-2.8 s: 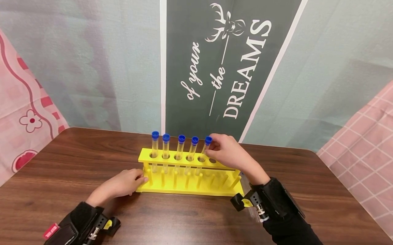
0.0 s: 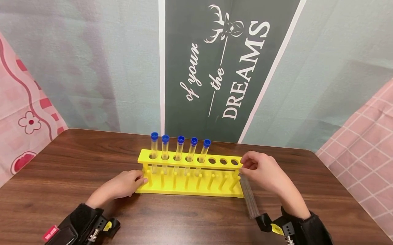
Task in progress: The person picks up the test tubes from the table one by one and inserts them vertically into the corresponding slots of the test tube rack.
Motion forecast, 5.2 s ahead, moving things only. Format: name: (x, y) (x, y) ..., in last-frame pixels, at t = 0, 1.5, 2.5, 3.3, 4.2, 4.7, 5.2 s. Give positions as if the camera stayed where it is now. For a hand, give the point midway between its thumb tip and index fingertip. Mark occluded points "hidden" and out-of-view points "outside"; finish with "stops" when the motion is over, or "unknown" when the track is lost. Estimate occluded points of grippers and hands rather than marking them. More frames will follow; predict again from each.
right hand: (245, 169) (254, 180) (253, 185) (255, 187) stops

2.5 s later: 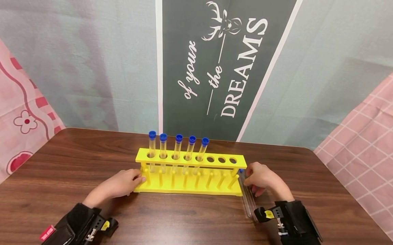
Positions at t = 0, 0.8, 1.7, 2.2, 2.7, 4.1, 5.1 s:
clear test tube with blue cap: (249, 196) (250, 194) (252, 194) (252, 194) (252, 194) (255, 186) (257, 182)
right hand: (251, 183) (253, 185) (253, 185) (253, 186) (253, 186) (258, 181) (260, 174)

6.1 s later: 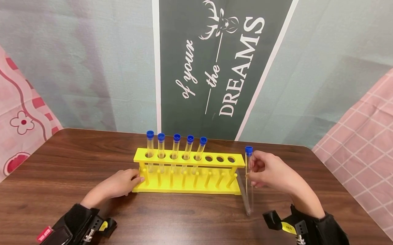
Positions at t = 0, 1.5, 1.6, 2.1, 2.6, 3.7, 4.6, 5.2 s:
clear test tube with blue cap: (249, 180) (230, 185) (229, 185) (224, 186) (223, 187) (224, 176) (225, 163) (225, 156)
right hand: (253, 175) (236, 182) (234, 183) (228, 185) (227, 186) (229, 175) (231, 161) (231, 151)

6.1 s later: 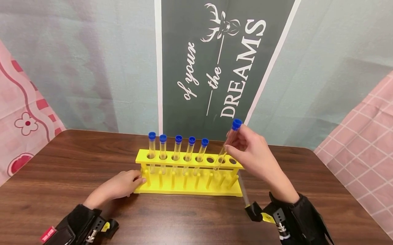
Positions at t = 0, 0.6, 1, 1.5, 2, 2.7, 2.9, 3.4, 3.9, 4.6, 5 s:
clear test tube with blue cap: (225, 149) (223, 145) (221, 144) (221, 143) (220, 142) (218, 145) (217, 146) (215, 149) (213, 153) (212, 155) (212, 157)
right hand: (232, 144) (230, 141) (228, 140) (227, 138) (226, 137) (224, 140) (224, 142) (222, 146) (220, 149) (219, 153) (218, 155)

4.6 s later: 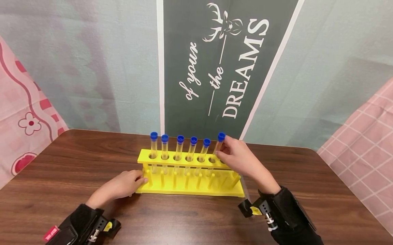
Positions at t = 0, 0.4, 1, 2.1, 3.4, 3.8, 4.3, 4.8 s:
right hand: (221, 153) (220, 155) (220, 156) (224, 158) (229, 165) (235, 170) (244, 171) (253, 172)

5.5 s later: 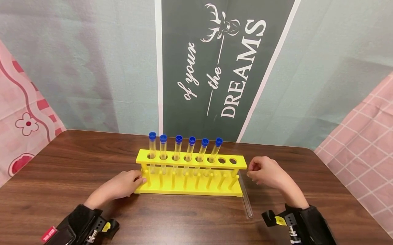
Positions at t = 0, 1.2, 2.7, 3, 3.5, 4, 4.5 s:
right hand: (254, 176) (249, 184) (248, 190) (249, 190) (249, 190) (250, 187) (252, 185)

